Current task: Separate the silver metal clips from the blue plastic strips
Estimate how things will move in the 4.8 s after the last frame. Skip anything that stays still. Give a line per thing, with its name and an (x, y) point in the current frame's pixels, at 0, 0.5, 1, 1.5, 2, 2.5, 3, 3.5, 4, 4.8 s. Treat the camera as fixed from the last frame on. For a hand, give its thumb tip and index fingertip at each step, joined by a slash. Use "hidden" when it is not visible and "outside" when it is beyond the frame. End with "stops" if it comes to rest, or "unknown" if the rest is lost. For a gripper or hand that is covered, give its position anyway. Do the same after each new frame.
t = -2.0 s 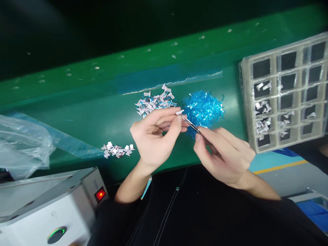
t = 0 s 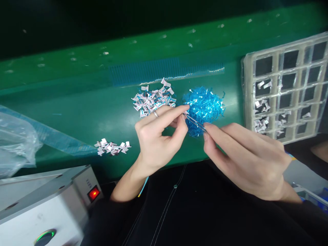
left hand: (185, 114)/(195, 109) (183, 114)/(196, 111) (185, 115)/(199, 114) (185, 114)/(198, 110) (186, 115)/(199, 110) (184, 117)/(198, 116) (182, 115)/(198, 111) stops

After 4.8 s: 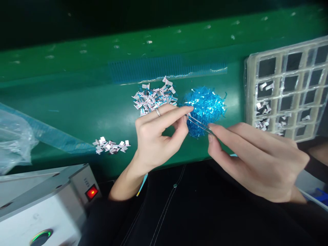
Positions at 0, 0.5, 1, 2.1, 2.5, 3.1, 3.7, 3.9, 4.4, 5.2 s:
left hand: (186, 117)/(200, 111) (186, 116)/(203, 112) (185, 116)/(203, 112) (186, 118)/(200, 114) (188, 118)/(204, 117) (189, 119)/(205, 117) (185, 120)/(200, 117) (188, 123)/(201, 119) stops
right hand: (215, 130)/(212, 130) (214, 129)/(211, 129) (213, 131)/(211, 129) (217, 130)/(212, 130) (215, 129)/(214, 130) (215, 132)/(214, 134) (218, 139)/(221, 144) (219, 138)/(219, 148) (219, 138)/(219, 143) (219, 136)/(220, 147)

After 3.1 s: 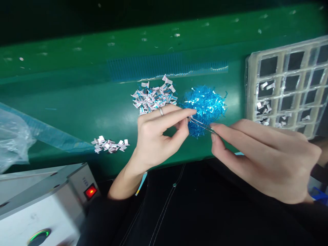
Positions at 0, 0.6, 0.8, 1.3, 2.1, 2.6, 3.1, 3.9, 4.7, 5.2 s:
black metal tweezers: (205, 127) (208, 129) (205, 131) (203, 130) (203, 130) (202, 129) (202, 129) (202, 129) (228, 131) (205, 123)
small silver metal clip: (190, 118) (188, 118) (190, 121) (190, 122) (189, 122) (189, 122) (189, 122) (189, 121) (186, 114) (176, 105)
left hand: (189, 118)/(205, 117) (185, 119)/(201, 116) (188, 122)/(202, 118) (187, 123)/(206, 119) (186, 123)/(203, 120) (187, 124)/(205, 120) (186, 123)/(204, 121) (188, 123)/(206, 119) (193, 116)/(188, 105) (186, 107)/(179, 102)
right hand: (216, 131)/(214, 133) (218, 138)/(221, 144) (220, 138)/(220, 147) (220, 138)/(220, 142) (219, 136)/(221, 147) (217, 139)/(216, 142) (219, 139)/(214, 141) (217, 138)/(213, 137) (222, 131)/(217, 121) (210, 128)/(202, 115)

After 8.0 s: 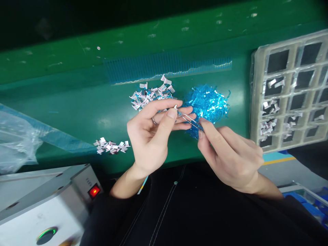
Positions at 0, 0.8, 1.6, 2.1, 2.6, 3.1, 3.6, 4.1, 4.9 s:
left hand: (177, 110)/(180, 103) (181, 109)/(180, 102) (182, 108)/(181, 103) (180, 111)/(181, 105) (185, 113)/(181, 107) (184, 111)/(184, 108) (184, 113)/(184, 110) (186, 114)/(182, 110) (187, 114)/(183, 109)
right hand: (205, 130)/(199, 119) (207, 130)/(199, 120) (206, 129)/(198, 121) (206, 129)/(201, 121) (208, 128)/(204, 119) stops

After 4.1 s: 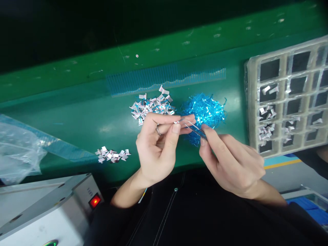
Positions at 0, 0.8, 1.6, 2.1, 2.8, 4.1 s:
black metal tweezers: (197, 131) (196, 131) (199, 130) (200, 131) (200, 128) (224, 125)
left hand: (182, 125)/(178, 121) (182, 125)/(179, 120) (183, 124)/(179, 120) (181, 122)/(179, 120) (185, 123)/(178, 121) (181, 118)/(174, 119)
right hand: (208, 136)/(202, 125) (208, 136)/(201, 126) (208, 134)/(202, 126) (206, 134)/(199, 130) (204, 132)/(198, 130) (224, 130)/(223, 124)

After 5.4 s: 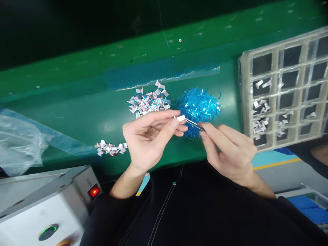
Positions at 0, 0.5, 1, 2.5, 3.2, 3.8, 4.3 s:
small silver metal clip: (180, 118) (181, 117) (182, 118) (184, 120) (176, 120) (173, 112) (177, 116)
left hand: (183, 120)/(182, 111) (184, 119)/(182, 112) (183, 118)/(182, 113) (184, 119)/(182, 114) (196, 129)/(181, 118) (186, 119)/(180, 106) (181, 118)/(170, 110)

